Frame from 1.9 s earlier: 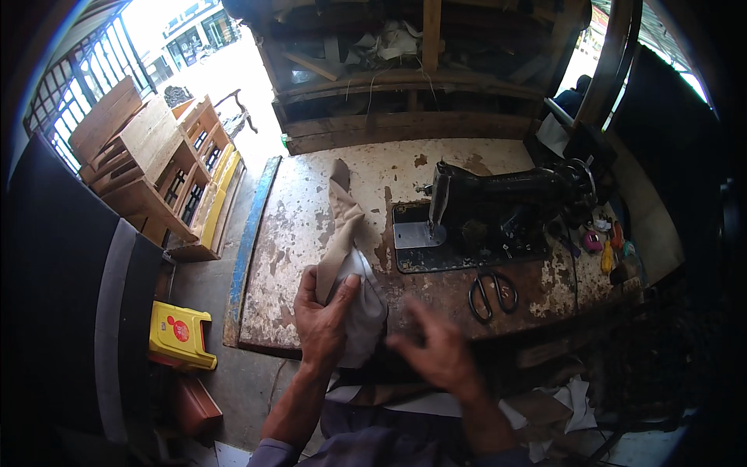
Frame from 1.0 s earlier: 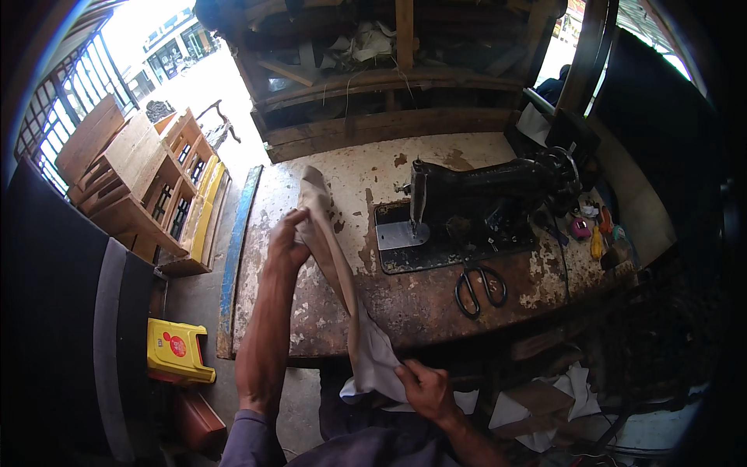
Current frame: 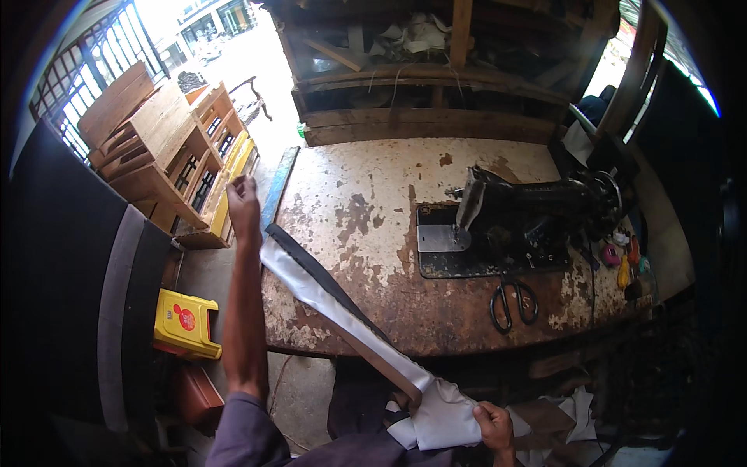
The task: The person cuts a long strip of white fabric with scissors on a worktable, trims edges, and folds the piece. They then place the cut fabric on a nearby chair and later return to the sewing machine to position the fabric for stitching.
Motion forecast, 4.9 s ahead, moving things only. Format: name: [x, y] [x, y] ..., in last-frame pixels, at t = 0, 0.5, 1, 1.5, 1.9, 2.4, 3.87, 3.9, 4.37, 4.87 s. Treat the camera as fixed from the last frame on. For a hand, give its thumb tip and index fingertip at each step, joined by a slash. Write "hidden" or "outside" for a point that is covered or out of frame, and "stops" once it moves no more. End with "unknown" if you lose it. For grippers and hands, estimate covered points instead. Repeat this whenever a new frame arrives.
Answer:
long white and tan fabric strip: [350, 325] [336, 309] [348, 329] [348, 325] [369, 344] [335, 302] [339, 365] [339, 366] [357, 399] [394, 398]
left hand: [248, 180]/[246, 179] [374, 335]/[369, 316] [387, 444]/[392, 431] [424, 385]/[428, 364] [336, 303]/[335, 297] [160, 190]/[154, 189] [303, 354]/[301, 334] [301, 355]/[299, 335] [289, 353]/[281, 338] [399, 374]/[396, 363]
right hand: [475, 409]/[471, 413] [470, 399]/[472, 394] [451, 382]/[455, 366] [454, 383]/[455, 371] [468, 379]/[461, 365] [501, 359]/[492, 353] [417, 380]/[417, 368] [415, 380]/[416, 366] [450, 439]/[452, 433] [450, 381]/[451, 374]

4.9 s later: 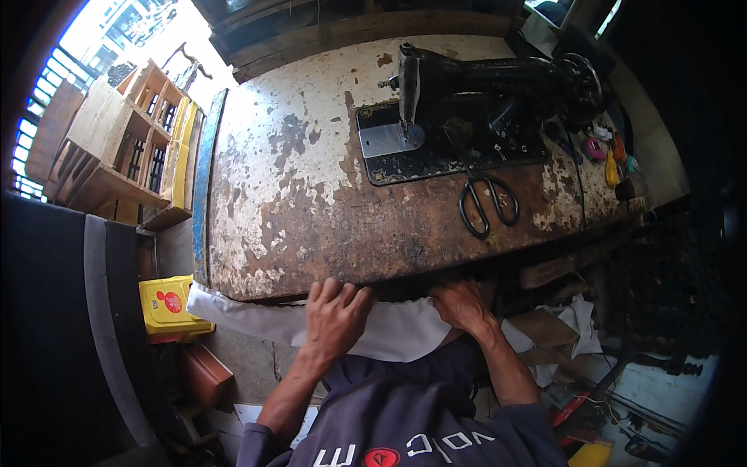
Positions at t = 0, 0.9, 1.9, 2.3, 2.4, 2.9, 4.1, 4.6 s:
long white and tan fabric strip: [376, 330] [389, 327] [437, 283] [442, 294] [434, 287] [336, 309] [353, 303] [352, 304]
large black scissors: [481, 191] [481, 191] [481, 191] [481, 191] [481, 191] [481, 191] [485, 307] [477, 306]
left hand: [372, 303]/[366, 291] [325, 316]/[316, 313] [437, 262]/[433, 262] [441, 269]/[433, 257] [429, 260]/[415, 251] [425, 288]/[413, 281] [434, 259]/[430, 255] [432, 259]/[430, 255]
right hand: [435, 301]/[435, 293] [499, 315]/[500, 307] [480, 289]/[490, 252] [479, 246]/[474, 243] [476, 249]/[468, 251] [441, 275]/[434, 274] [479, 338]/[473, 315] [481, 324]/[465, 315]

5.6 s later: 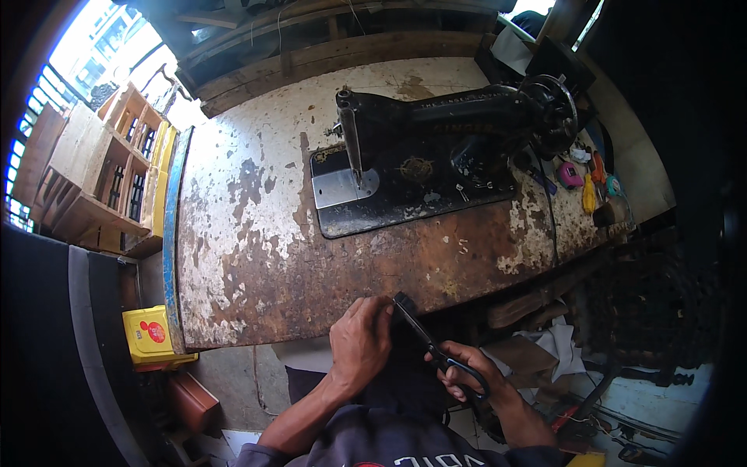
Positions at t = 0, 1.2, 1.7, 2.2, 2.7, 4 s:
long white and tan fabric strip: [310, 354] [405, 359] [439, 339] [231, 159] [254, 235] [256, 176]
large black scissors: [438, 353] [462, 295] [687, 277] hidden [302, 210] [432, 239]
left hand: [387, 309]/[386, 304] [411, 346]/[405, 310] [339, 349]/[347, 343] [276, 375]/[275, 381] [227, 238]/[263, 240] [284, 319]/[265, 306]
right hand: [444, 374]/[428, 358] [404, 344]/[433, 295] [573, 352]/[640, 216] unknown

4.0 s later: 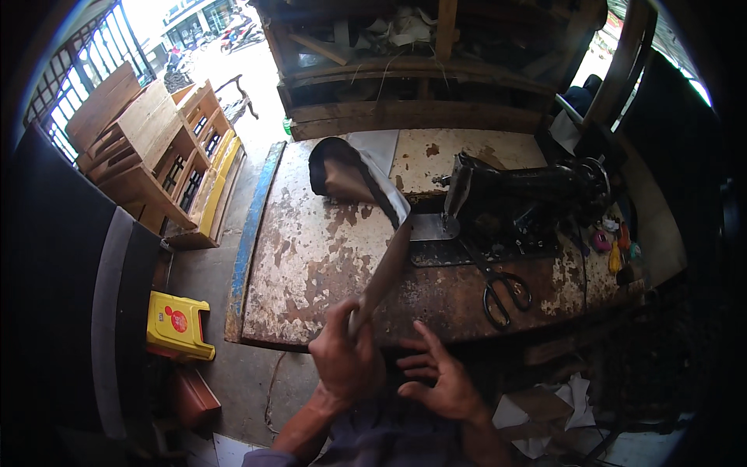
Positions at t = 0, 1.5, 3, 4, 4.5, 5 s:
long white and tan fabric strip: [379, 198] [402, 245] [388, 252] [399, 264] stops
large black scissors: [493, 280] [493, 280] [493, 280] [480, 298] [405, 350] [405, 351]
left hand: [372, 322]/[359, 308] [405, 353]/[397, 343] [378, 271]/[376, 262] [381, 278]/[370, 253] [382, 278]/[376, 255] [382, 277]/[375, 256]
right hand: [399, 387]/[421, 321] [430, 372]/[423, 362] [389, 273]/[401, 272] [484, 329]/[495, 297] [405, 363]/[395, 348] [402, 364]/[393, 352]

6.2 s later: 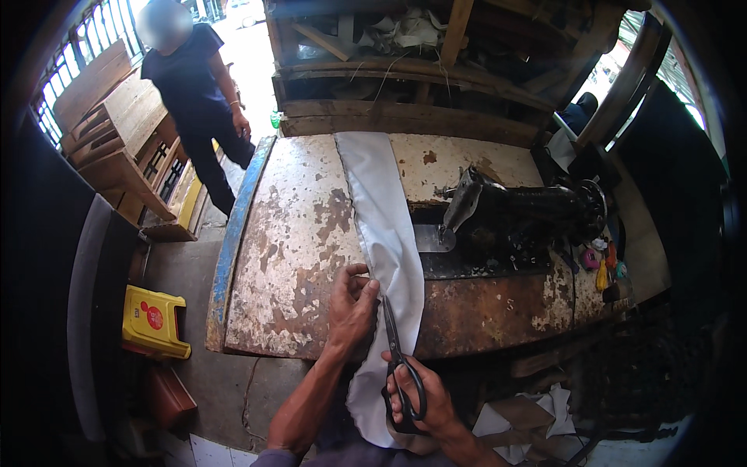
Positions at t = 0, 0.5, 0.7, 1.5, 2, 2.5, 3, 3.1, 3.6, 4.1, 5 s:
large black scissors: [397, 357] [398, 354] [401, 355] [483, 306] [488, 300] [488, 300] [488, 300] [488, 300] [487, 314] [436, 382] [393, 374]
left hand: [374, 281]/[367, 270] [380, 287]/[370, 282] [382, 290]/[370, 284] [379, 294]/[366, 284] [373, 298]/[364, 298] [371, 298]/[369, 303] [366, 300]/[375, 302] [361, 296]/[371, 297] [374, 325]/[369, 316] [377, 330]/[369, 321] [375, 329]/[369, 328]
right hand: [396, 368]/[383, 357] [385, 377]/[390, 349] [385, 376]/[392, 347] [480, 321]/[505, 290] [384, 312]/[390, 319] [405, 307]/[410, 316] [402, 309]/[410, 311] [430, 307]/[442, 299] [476, 337]/[497, 310] [433, 390]/[430, 353] [382, 404]/[385, 373]

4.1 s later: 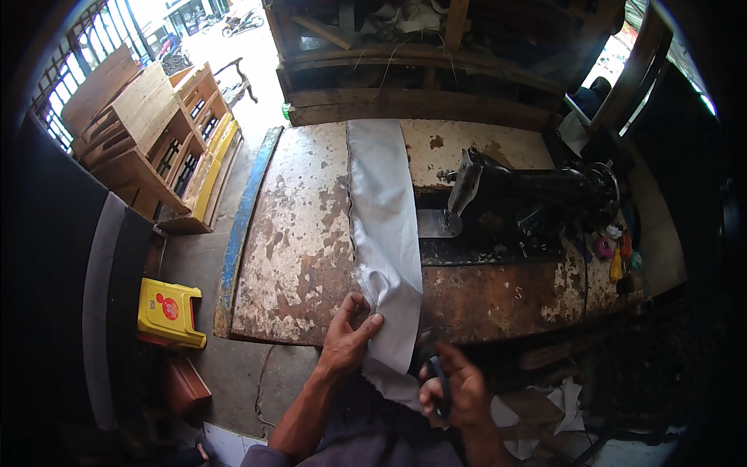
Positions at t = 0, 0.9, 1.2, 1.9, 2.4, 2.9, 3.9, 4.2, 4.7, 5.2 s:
long white and tan fabric strip: [391, 263] [393, 258] [391, 260] [379, 259] [402, 265] [390, 257] [390, 258] [390, 253] [261, 212] [309, 162]
large black scissors: [435, 371] [393, 361] [427, 315] [414, 298] [452, 299] [416, 385] [408, 381] [411, 374] [470, 286] [466, 274]
left hand: [380, 316]/[372, 307] [378, 315]/[372, 315] [369, 308]/[371, 307] [366, 315]/[369, 324] [398, 320]/[398, 313] [385, 320]/[395, 300] [399, 350]/[401, 320] [403, 349]/[408, 321] [245, 273]/[240, 262] [249, 252]/[244, 252]
right hand: [434, 380]/[433, 341] [382, 392]/[388, 361] [400, 337]/[429, 311] [388, 325]/[414, 300] [431, 316]/[451, 295] [401, 414]/[401, 386] [398, 403]/[396, 387] [397, 390]/[398, 371] [491, 315]/[511, 290] [566, 391]/[577, 402]

